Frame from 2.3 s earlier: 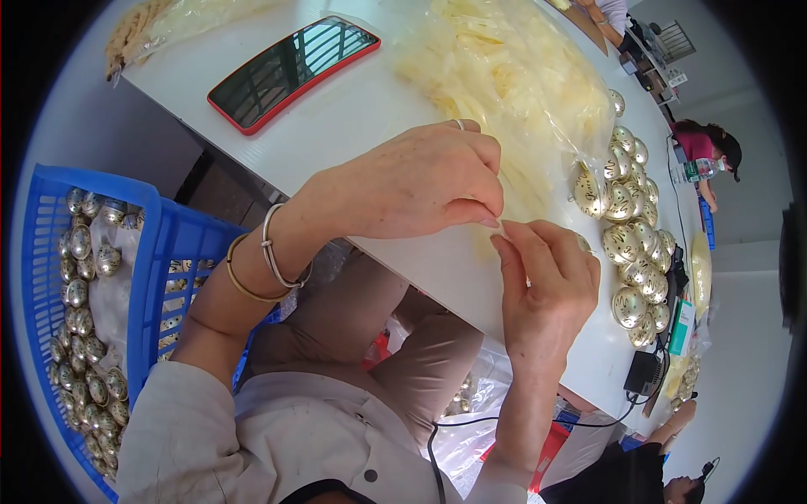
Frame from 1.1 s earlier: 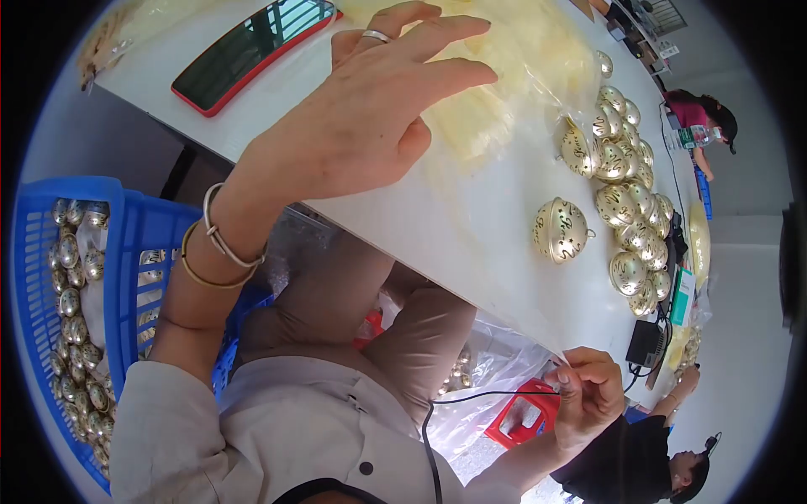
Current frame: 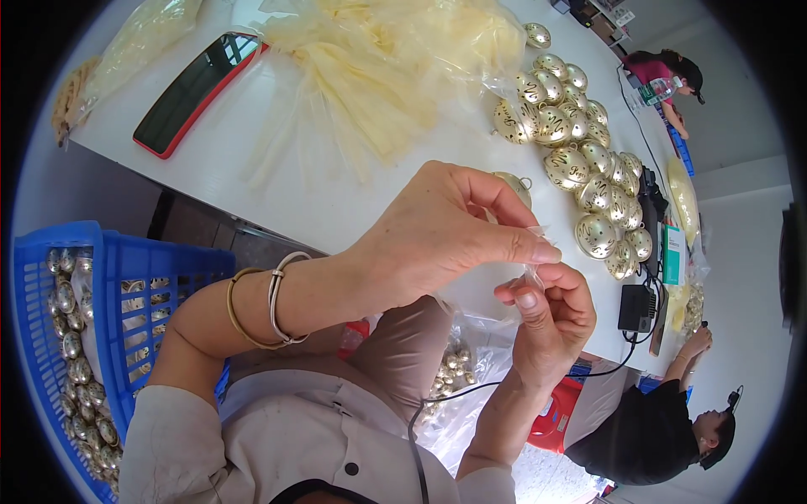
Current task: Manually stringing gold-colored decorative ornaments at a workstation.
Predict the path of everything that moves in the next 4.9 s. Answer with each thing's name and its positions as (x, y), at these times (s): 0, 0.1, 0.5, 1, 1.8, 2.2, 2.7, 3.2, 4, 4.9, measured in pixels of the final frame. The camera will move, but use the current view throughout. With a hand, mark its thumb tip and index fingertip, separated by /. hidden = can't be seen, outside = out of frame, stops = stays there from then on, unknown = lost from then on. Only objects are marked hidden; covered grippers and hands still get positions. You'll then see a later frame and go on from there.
gold ball ornament with cut-outs: (512, 192) (512, 192) (512, 192) (512, 192) (512, 192) (512, 192) (512, 192) (523, 210) (531, 231) (521, 239)
sheer pale yellow ribbon strip: (532, 267) (534, 267) (535, 280) (495, 252) (513, 269) (507, 257) (519, 258) (534, 207) (549, 228) (529, 220)
left hand: (544, 248)/(542, 240) (537, 239)/(532, 229) (510, 268)/(496, 267) (464, 192)/(458, 201) (502, 248)/(498, 260) (506, 235)/(491, 272) (513, 231)/(498, 247) (510, 235)/(529, 178) (516, 252)/(534, 202) (512, 232)/(520, 214)
right hand: (522, 286)/(536, 264) (537, 288)/(545, 275) (583, 265)/(566, 268) (603, 281)/(603, 280) (486, 280)/(523, 252) (493, 284)/(524, 252) (520, 266)/(534, 259) (538, 215)/(546, 208) (557, 238)/(559, 228) (541, 230)/(548, 220)

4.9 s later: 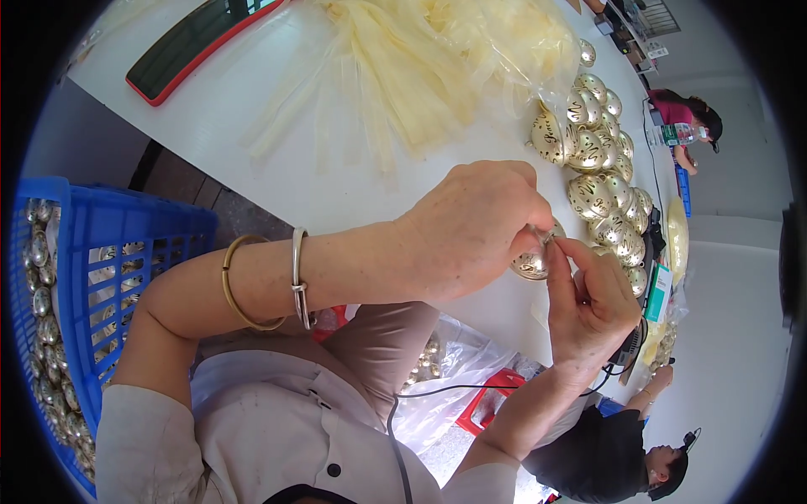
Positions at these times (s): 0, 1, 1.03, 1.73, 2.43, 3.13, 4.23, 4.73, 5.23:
gold ball ornament with cut-outs: (535, 256) (544, 231) (543, 228) (565, 213) (534, 246) (512, 254) (486, 192) (478, 198) (469, 204)
sheer pale yellow ribbon strip: (546, 238) (558, 194) (554, 192) (592, 226) (565, 231) (544, 283) (534, 230) (598, 193) (584, 190)
left hand: (527, 247)/(539, 230) (537, 194)/(556, 171) (530, 195)/(551, 170) (539, 237)/(570, 192) (497, 246)/(537, 228) (476, 251)/(520, 240) (485, 218)/(480, 204) (610, 247)/(595, 219) (591, 198)/(585, 220)
right hand: (555, 250)/(566, 242) (546, 222)/(562, 198) (546, 222)/(561, 199) (551, 229)/(579, 190) (543, 259)/(561, 228) (573, 287)/(586, 276) (575, 255)/(575, 246) (620, 203)/(627, 179) (599, 195)/(615, 165)

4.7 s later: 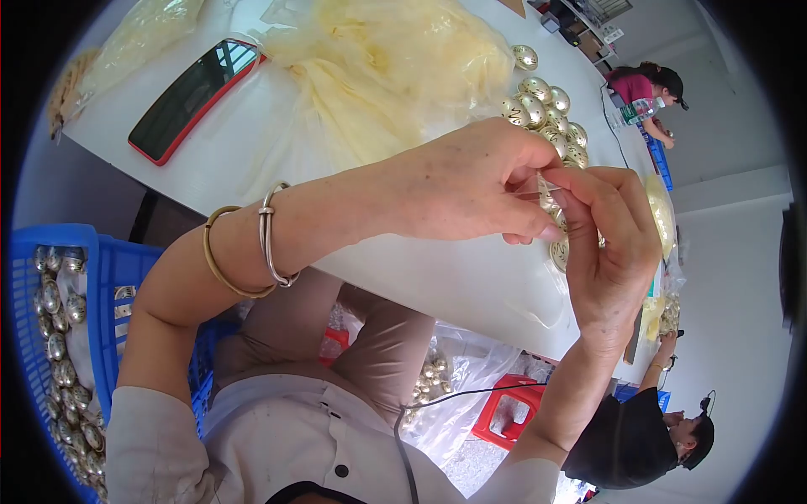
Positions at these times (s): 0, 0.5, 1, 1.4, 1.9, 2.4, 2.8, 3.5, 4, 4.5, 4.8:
gold ball ornament with cut-outs: (440, 216) (432, 222) (423, 229) (425, 241) (418, 251) (421, 243) (403, 232) (421, 243) (399, 196) (414, 234) (422, 254)
sheer pale yellow ribbon strip: (540, 189) (527, 189) (549, 184) (543, 190) (542, 198) (535, 193) (507, 193) (534, 185) (495, 171) (477, 206) (468, 225)
left hand: (558, 233)/(544, 212) (535, 195)/(538, 216) (546, 220)/(550, 231) (546, 186)/(537, 210) (523, 226)/(512, 228) (534, 195)/(533, 195) (535, 177)/(529, 194) (508, 194)/(518, 184) (434, 240)/(437, 228) (431, 223)/(432, 212) (458, 233)/(454, 218)
right hand: (563, 193)/(563, 170) (541, 190)/(546, 161) (547, 187)/(564, 148) (536, 216)/(553, 188) (530, 212)/(549, 204) (547, 194)/(571, 197) (541, 191)/(554, 171) (555, 183)/(570, 174) (525, 168)/(539, 163) (499, 179)/(507, 172) (488, 199)/(494, 195)

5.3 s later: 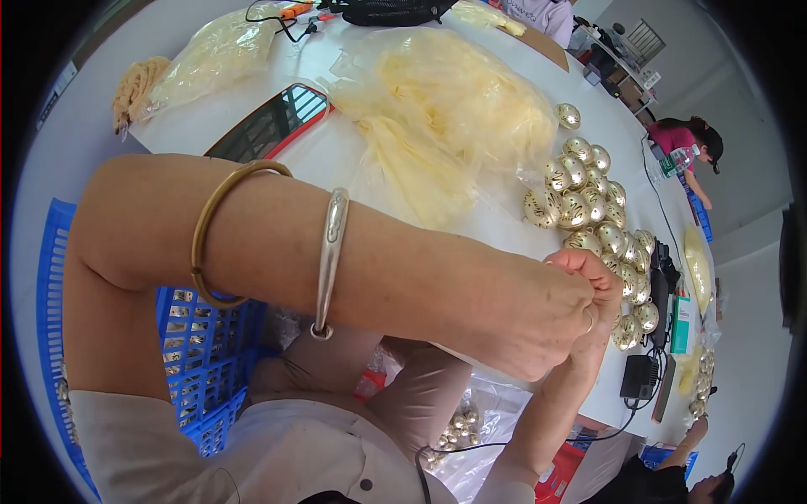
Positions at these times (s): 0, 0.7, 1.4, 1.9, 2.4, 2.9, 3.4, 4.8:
gold ball ornament with cut-outs: (489, 308) (506, 302) (504, 279) (511, 280) (511, 278) (513, 285) (493, 274) (537, 292)
sheer pale yellow ribbon strip: hidden hidden (535, 260) (534, 259) (538, 254) (538, 255) (531, 237) (543, 251)
left hand: (519, 310)/(517, 295) (539, 297)/(525, 289) (538, 245)/(542, 249) (527, 252)/(540, 249) (528, 253)/(539, 247) (527, 257)/(530, 251) (531, 238)/(521, 242) (536, 240)/(531, 252)
right hand: (546, 273)/(550, 265) (556, 270)/(559, 256) (545, 266)/(550, 253) (549, 265)/(548, 254) (547, 262)/(546, 251) (543, 262)/(542, 245) (502, 268)/(515, 243) (558, 257)/(554, 243)

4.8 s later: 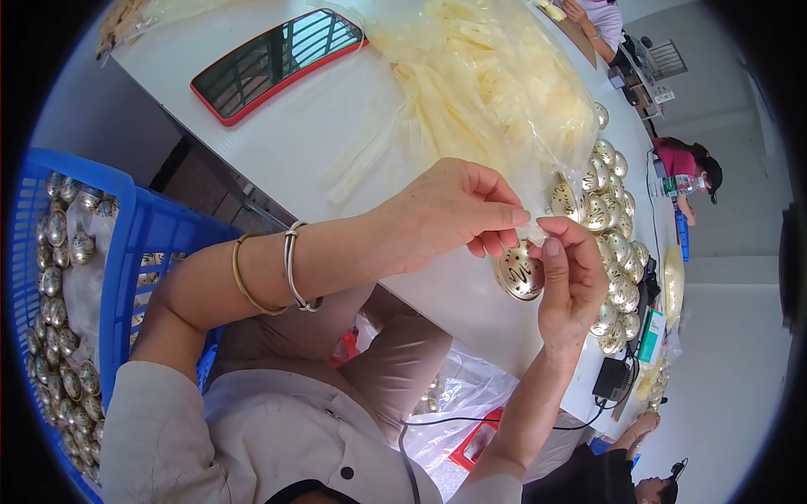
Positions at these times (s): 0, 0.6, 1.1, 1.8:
gold ball ornament with cut-outs: (520, 270) (530, 287) (540, 311) (545, 337)
sheer pale yellow ribbon strip: (532, 231) (535, 251) (543, 273) (546, 287)
left hand: (529, 219)/(520, 228) (534, 237)/(526, 245) (549, 261)/(538, 269) (549, 281)/(535, 284)
right hand: (545, 239)/(544, 224) (557, 252)/(562, 247) (556, 270)/(556, 269) (551, 295)/(551, 294)

